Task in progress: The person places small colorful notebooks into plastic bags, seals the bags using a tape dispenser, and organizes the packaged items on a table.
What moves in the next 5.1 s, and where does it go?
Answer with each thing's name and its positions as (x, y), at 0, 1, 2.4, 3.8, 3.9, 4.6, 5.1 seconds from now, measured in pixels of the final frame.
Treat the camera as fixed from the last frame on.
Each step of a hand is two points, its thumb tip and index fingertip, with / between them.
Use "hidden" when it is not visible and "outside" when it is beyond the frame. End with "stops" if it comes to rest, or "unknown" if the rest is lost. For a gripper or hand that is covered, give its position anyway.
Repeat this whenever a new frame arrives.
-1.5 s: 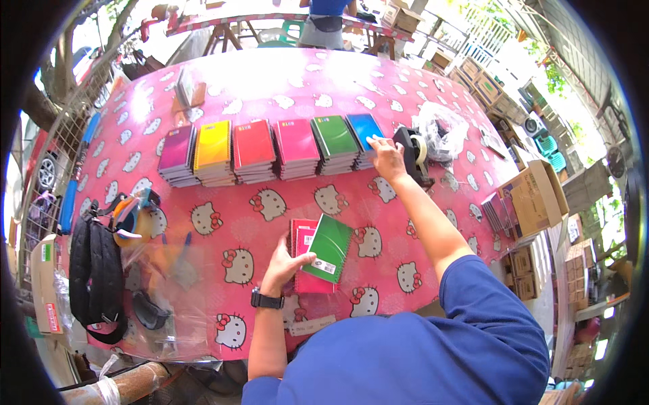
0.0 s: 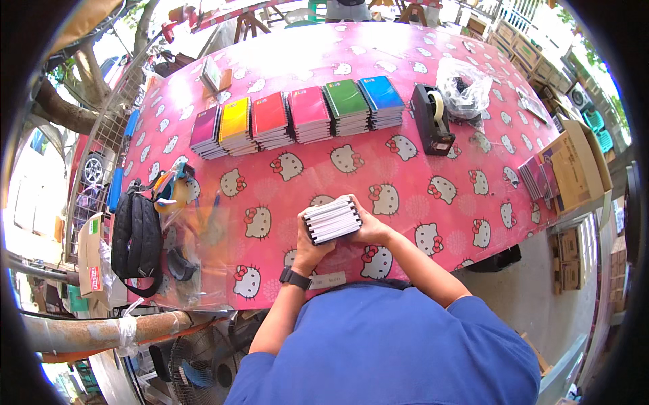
stack of small colorful spiral notebooks: (331, 220) (325, 207) (337, 207) (332, 207) (335, 207) (334, 207) (336, 212)
clear plastic bag: hidden (367, 217) (339, 205) (334, 207) (337, 207) (332, 211) (334, 213)
left hand: (334, 239)/(316, 205) (319, 206)/(298, 202) (331, 207)/(307, 198) (326, 230)/(329, 211) (330, 230)/(335, 212) (321, 220)/(310, 196) (335, 224)/(329, 194)
right hand: (337, 237)/(335, 201) (385, 194)/(390, 186) (344, 206)/(345, 195) (312, 207)/(326, 204) (311, 208)/(325, 205) (347, 231)/(330, 217) (334, 240)/(329, 187)

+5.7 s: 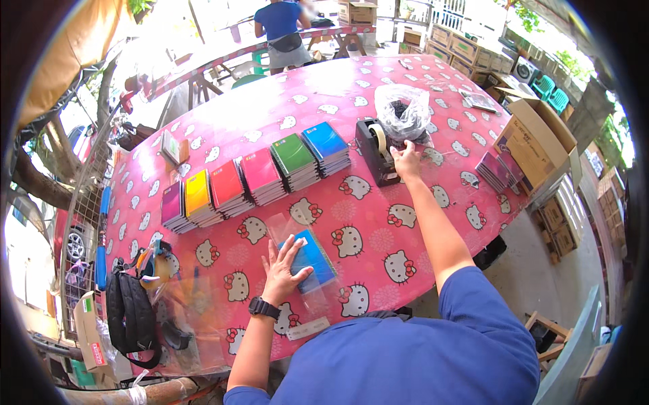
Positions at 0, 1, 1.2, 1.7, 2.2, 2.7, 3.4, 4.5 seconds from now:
clear plastic bag: (306, 264) (309, 262) (308, 261) (297, 251) (301, 253) stops
left hand: (313, 272)/(301, 242) (315, 270)/(301, 238) (311, 264)/(287, 234) (307, 281)/(278, 254) (320, 275)/(279, 246) (304, 298)/(287, 269) (308, 300)/(310, 268) (307, 306)/(311, 266)
right hand: (393, 148)/(404, 141) (302, 261)/(314, 240) (334, 263)/(344, 242) (319, 272)/(313, 237) (322, 278)/(309, 234) (341, 276)/(315, 263) (389, 155)/(388, 148) (298, 268)/(312, 250)

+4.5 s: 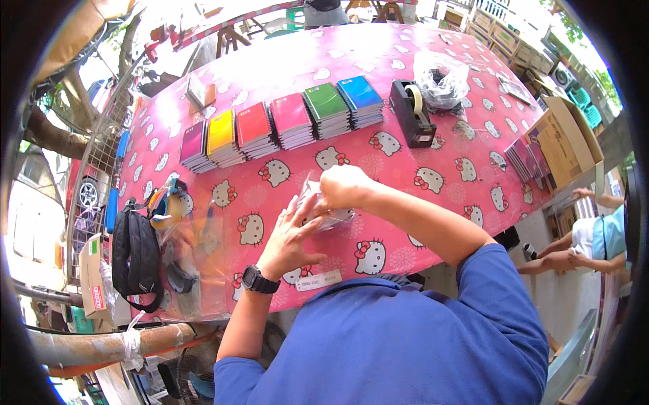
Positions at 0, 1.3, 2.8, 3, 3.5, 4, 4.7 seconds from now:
stack of small colorful spiral notebooks: (328, 209) (326, 209) (325, 214) (321, 213) (330, 209) (341, 209) (345, 223)
clear plastic bag: (323, 204) (326, 206) (325, 212) (321, 211) (329, 208) (341, 207) (344, 215)
left hand: (321, 256)/(331, 214) (326, 223)/(323, 212) (344, 245)/(334, 212) (344, 245)/(330, 210) (347, 248)/(333, 206) (332, 218)/(341, 174) (328, 237)/(271, 184)
right hand: (317, 214)/(334, 198) (334, 231)/(327, 204) (435, 141)/(436, 144) (379, 142)/(380, 145) (320, 200)/(326, 194) (379, 215)/(384, 214) (387, 203)/(386, 156)

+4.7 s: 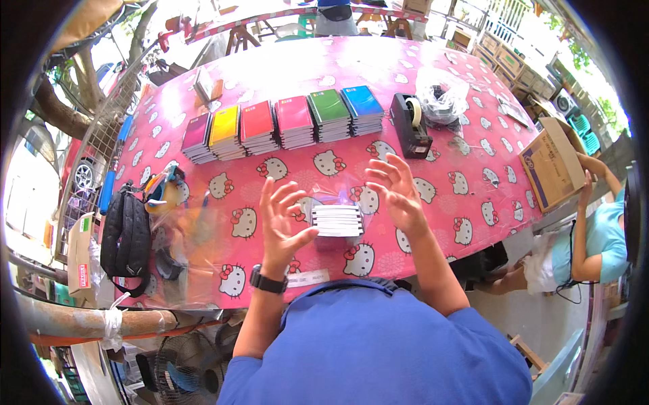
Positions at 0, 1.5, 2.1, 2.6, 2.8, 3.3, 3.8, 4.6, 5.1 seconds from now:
stack of small colorful spiral notebooks: (337, 221) (323, 207) (324, 209) (326, 209) (322, 209) (328, 208) stops
clear plastic bag: (337, 213) (325, 200) (322, 202) (325, 200) (322, 201) (328, 204) (329, 205) stops
left hand: (320, 232)/(269, 177) (328, 222)/(322, 224) (295, 237)/(293, 202) (281, 145)/(286, 138) (277, 221)/(287, 210) (290, 244)/(320, 216) (305, 239)/(327, 214) (335, 250)/(332, 218) (332, 255)/(336, 220)
right hand: (379, 204)/(382, 160) (360, 227)/(349, 207) (363, 236)/(338, 217) (361, 234)/(339, 215) (356, 235)/(335, 219) (357, 246)/(324, 226) (407, 146)/(403, 141) (418, 150)/(419, 154) (346, 194)/(345, 191)

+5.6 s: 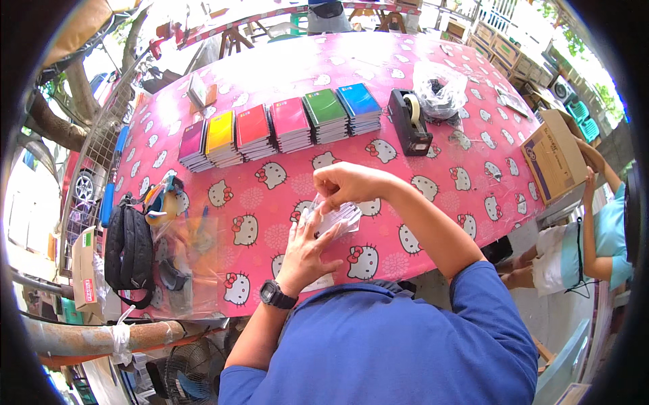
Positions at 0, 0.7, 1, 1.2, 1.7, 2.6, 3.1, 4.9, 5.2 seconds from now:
stack of small colorful spiral notebooks: (334, 219) (331, 220) (337, 229) (342, 224) (337, 227) (336, 228) (335, 228) (338, 240) (341, 242)
clear plastic bag: (333, 216) (331, 215) (336, 222) (342, 218) (337, 225) (336, 226) (335, 226) (337, 237) (341, 241)
left hand: (337, 264)/(339, 225) (320, 225)/(305, 203) (327, 214)/(327, 202) (331, 222)/(329, 189) (335, 242)/(334, 230) (328, 228)/(299, 198) (325, 224)/(293, 199) (346, 275)/(349, 236) (353, 267)/(358, 224)
right hand: (324, 213)/(330, 198) (345, 215)/(340, 203) (337, 207)/(334, 202) (360, 217)/(353, 185) (346, 240)/(343, 233) (336, 233)/(337, 207) (340, 232)/(353, 226) (338, 212)/(353, 209) (336, 231)/(355, 214)

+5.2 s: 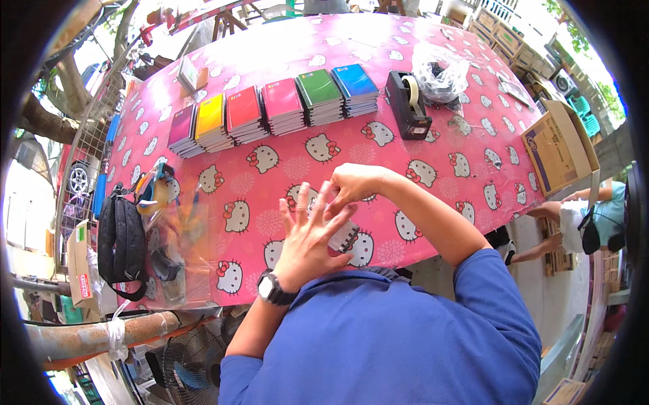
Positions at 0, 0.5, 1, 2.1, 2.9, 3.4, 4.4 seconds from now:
stack of small colorful spiral notebooks: (335, 229) (334, 232) (420, 192) hidden hidden hidden hidden
clear plastic bag: (335, 228) (334, 231) (420, 192) hidden hidden hidden hidden
clear plastic bag: hidden hidden hidden (186, 244) (216, 197) (272, 211) (305, 214)
black curved paperweight: (165, 265) (165, 265) (165, 265) (165, 265) (165, 265) (210, 239) (157, 265)
left hand: (348, 256)/(352, 211) (333, 260)/(347, 213) (321, 200)/(299, 163) (214, 227)/(208, 231) (248, 221)/(245, 220) (223, 244)/(215, 230) (277, 213)/(254, 190)
right hand: (330, 217)/(350, 199) (337, 217)/(344, 215) (434, 189)/(427, 187) (319, 235)/(317, 232) (236, 187)/(233, 171) (301, 184)/(307, 186) (336, 201)/(338, 174)

